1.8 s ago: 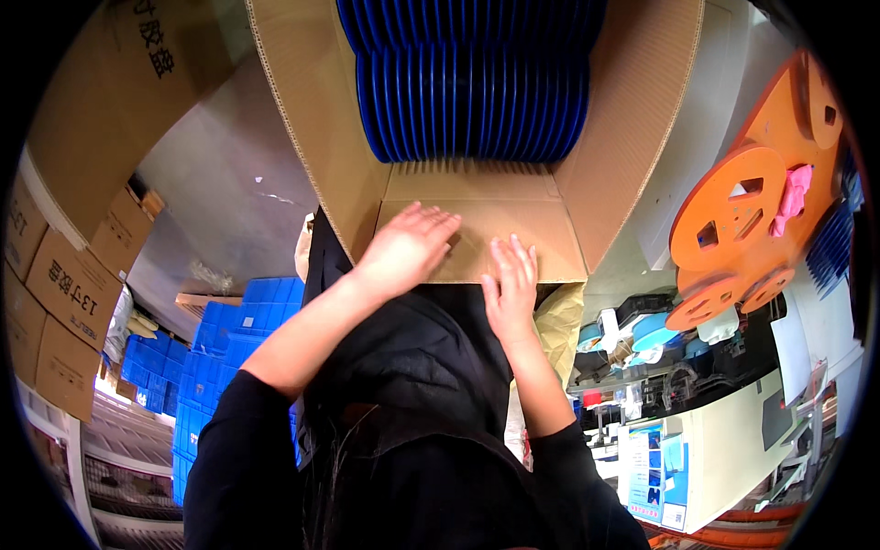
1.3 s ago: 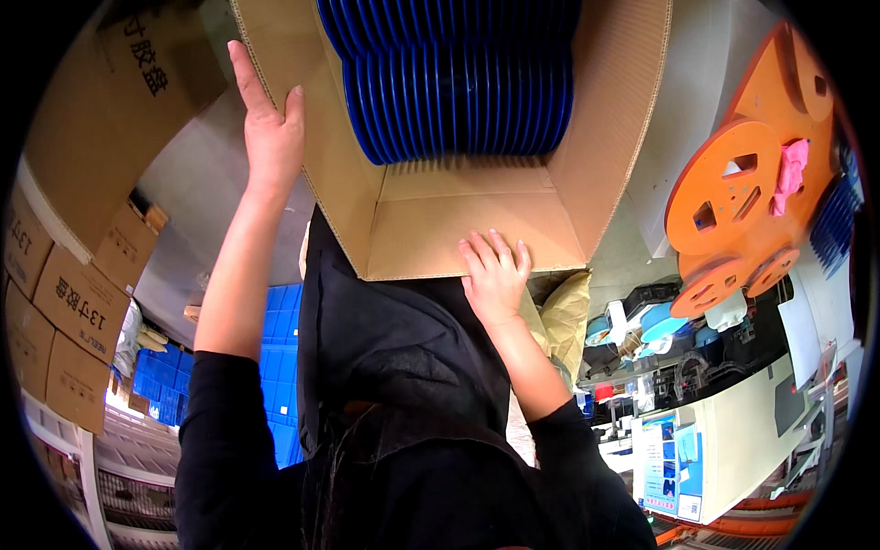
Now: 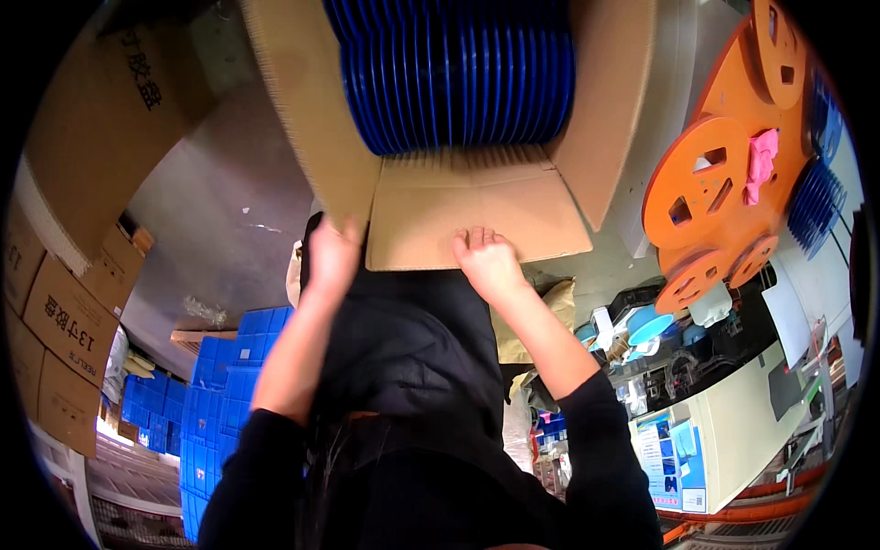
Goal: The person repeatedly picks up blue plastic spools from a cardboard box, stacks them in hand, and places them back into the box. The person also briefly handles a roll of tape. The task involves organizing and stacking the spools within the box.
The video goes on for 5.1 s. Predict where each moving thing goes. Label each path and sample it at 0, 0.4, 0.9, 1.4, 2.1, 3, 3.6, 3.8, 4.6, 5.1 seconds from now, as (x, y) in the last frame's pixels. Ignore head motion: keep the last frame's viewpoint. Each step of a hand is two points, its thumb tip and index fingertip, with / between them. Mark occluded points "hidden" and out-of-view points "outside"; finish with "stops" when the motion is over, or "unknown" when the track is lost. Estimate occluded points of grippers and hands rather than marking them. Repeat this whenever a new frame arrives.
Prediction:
large cardboard box: (457, 110) (461, 99) (418, 92) (435, 102) (403, 120) (412, 92) (418, 105) (418, 103) (407, 68) (407, 68)
left hand: (345, 219)/(335, 202) (368, 215)/(357, 197) (297, 217)/(295, 196) (296, 139)/(288, 127) (253, 175)/(249, 174) (292, 218)/(284, 198) (290, 234)/(284, 217) (305, 230)/(297, 212) (294, 246)/(281, 215) (296, 246)/(288, 221)
right hand: (474, 246)/(470, 230) (582, 187)/(617, 170) (557, 178)/(570, 178) (569, 118)/(581, 126) (531, 147)/(545, 169) (529, 205)/(541, 208) (540, 218)/(551, 211) (524, 218)/(535, 213) (506, 189)/(535, 172) (429, 117)/(436, 108)

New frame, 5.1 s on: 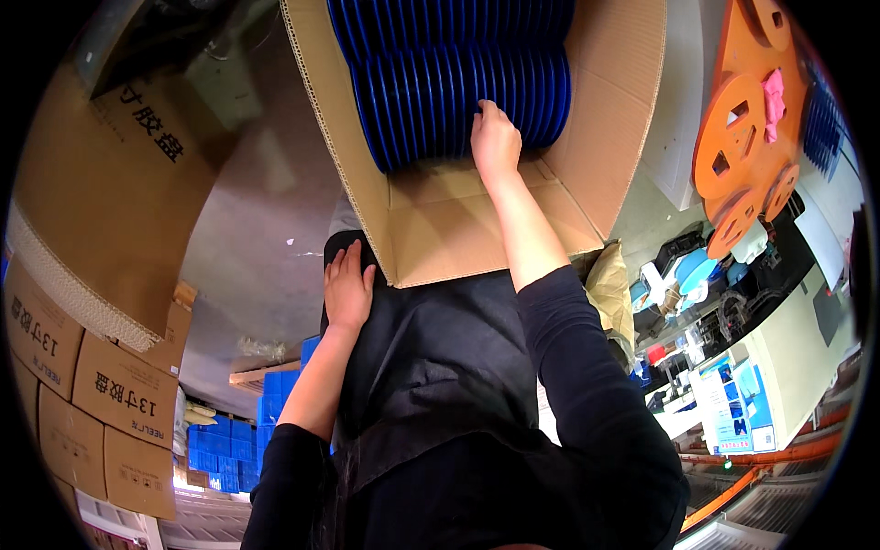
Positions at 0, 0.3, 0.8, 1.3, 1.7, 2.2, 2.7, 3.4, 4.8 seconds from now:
blue plastic spools: hidden (485, 99) (478, 99) (559, 162) (623, 180) (620, 178) (643, 171) (739, 167) (621, 11)
blue plastic spools: hidden hidden hidden hidden hidden hidden outside (506, 19) (443, 199)
left hand: (370, 267)/(355, 243) (366, 268)/(353, 245) (378, 257)/(365, 239) (386, 257)/(377, 235) (330, 234)/(300, 216) outside (532, 39)/(524, 36) (478, 95)/(470, 89) (439, 308)/(434, 308)
right hand: (479, 114)/(483, 103) (472, 106)/(481, 100) (479, 135)/(487, 130) (585, 256)/(590, 240) (633, 277)/(639, 261) (622, 296)/(622, 287) (646, 282)/(646, 274) (766, 336)/(775, 330) (656, 32)/(658, 36)

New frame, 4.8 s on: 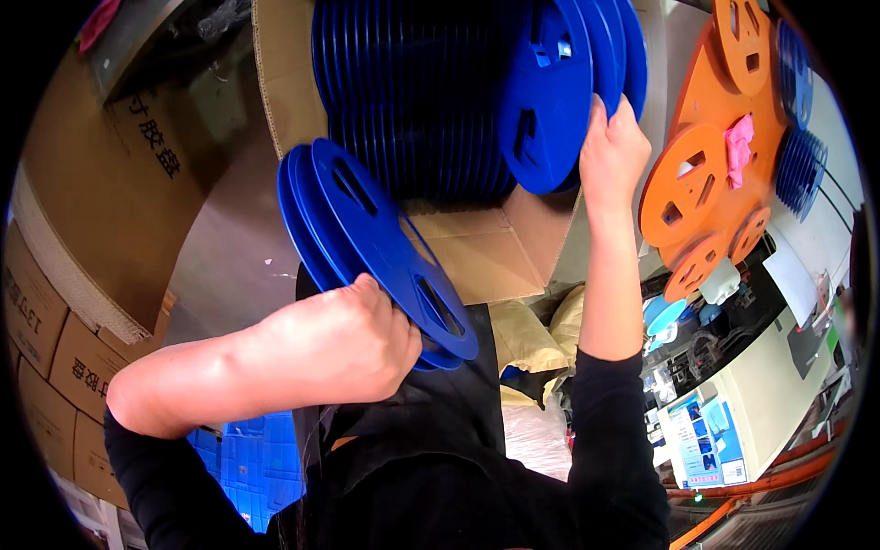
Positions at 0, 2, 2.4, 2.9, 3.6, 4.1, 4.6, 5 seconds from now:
blue plastic spools: (378, 250) (566, 222) (575, 222) (535, 178) (515, 166) (489, 163) (467, 156) (496, 185)
left hand: (370, 335)/(363, 335) (402, 143)/(423, 114) (415, 156)/(427, 127) (446, 209)/(450, 191) (441, 222)/(452, 189) (444, 222)/(443, 205) (428, 237)/(425, 230) (419, 227)/(419, 207)
right hand: (597, 95)/(601, 98) (599, 310)/(600, 282) (610, 320)/(598, 309) (570, 293)/(554, 269) (538, 281)/(535, 245) (494, 272)/(504, 228) (467, 235)/(471, 199) (541, 296)/(499, 272)

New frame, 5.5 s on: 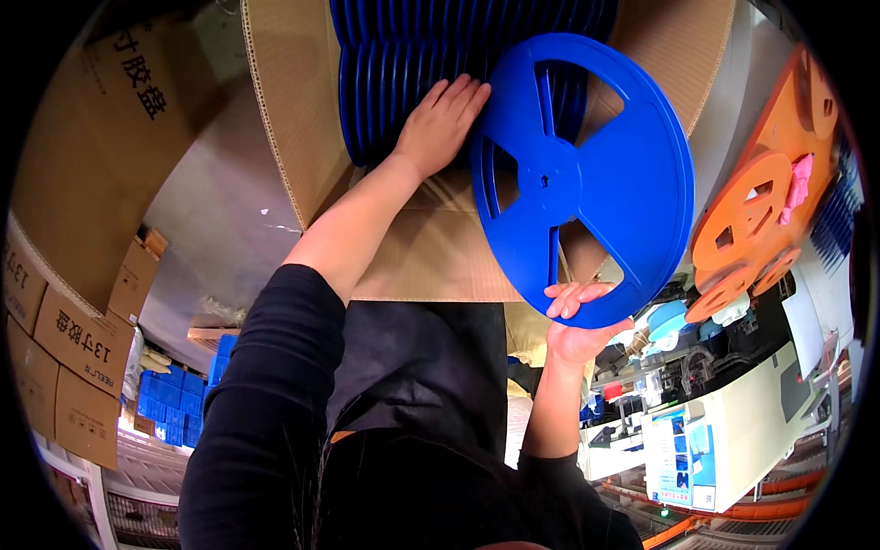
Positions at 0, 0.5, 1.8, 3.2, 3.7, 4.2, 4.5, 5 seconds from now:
blue plastic spools: hidden hidden hidden (637, 48) (615, 39) (631, 264) (653, 294) (703, 291)
blue plastic spools: (575, 181) (587, 155) hidden hidden hidden hidden hidden hidden
left hand: (467, 121)/(484, 89) (461, 141)/(485, 118) (429, 273)/(430, 248) (288, 206)/(256, 163) (606, 96)/(599, 88) outside (634, 9)/(627, 8) (535, 14)/(563, 2)
right hand: (641, 333)/(584, 296) (635, 351)/(573, 297) (473, 212)/(485, 191) (647, 88)/(652, 95) (593, 138)/(607, 126) (579, 373)/(594, 365) (584, 406)/(595, 397) (628, 421)/(626, 410)

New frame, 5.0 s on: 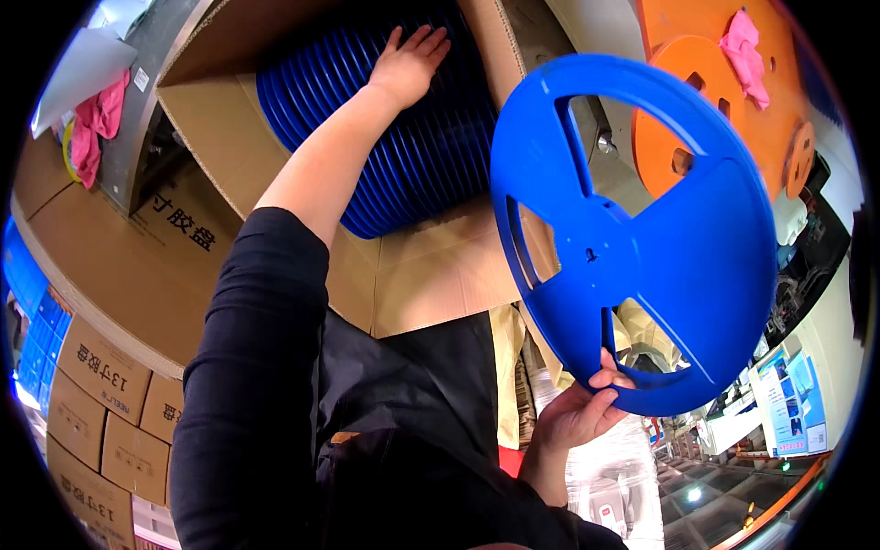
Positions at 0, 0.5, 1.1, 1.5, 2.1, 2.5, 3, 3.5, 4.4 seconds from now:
large cardboard box: (385, 144) (385, 144) (385, 144) (385, 144) (393, 138) (390, 146) (396, 139) (399, 105) (348, 113)
blue plastic spools: (622, 241) (612, 166) (533, 126) (485, 88) hidden hidden hidden hidden hidden
left hand: (428, 66)/(443, 41) (419, 64)/(446, 46) (438, 35)/(451, 29) (370, 14)/outside (213, 45)/(209, 25) (239, 76)/(248, 40) (285, 134)/(295, 107) (352, 11)/outside (318, 37)/(312, 24)
right hand: (614, 389)/(612, 379) (616, 347)/(616, 333) (547, 253)/(553, 241) (506, 236)/(527, 208) (441, 309)/(439, 277) (412, 199)/(436, 153) unknown

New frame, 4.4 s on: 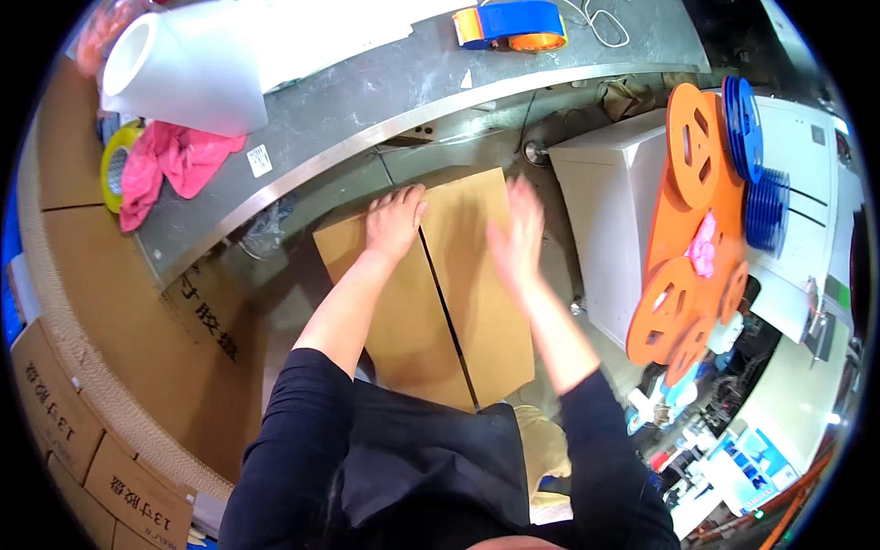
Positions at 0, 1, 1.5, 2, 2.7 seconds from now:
blue and orange tape dispenser: (512, 25) (445, 272) (448, 275) (503, 390) (298, 427)
left hand: (426, 205)/(420, 188) (418, 199)/(419, 179) (422, 211)/(429, 217) (489, 432)/(475, 352) (296, 432)/(298, 417)
right hand: (493, 224)/(509, 193) (443, 288)/(451, 273) (447, 292)/(442, 283) (509, 419)/(504, 382) (503, 273)/(511, 265)

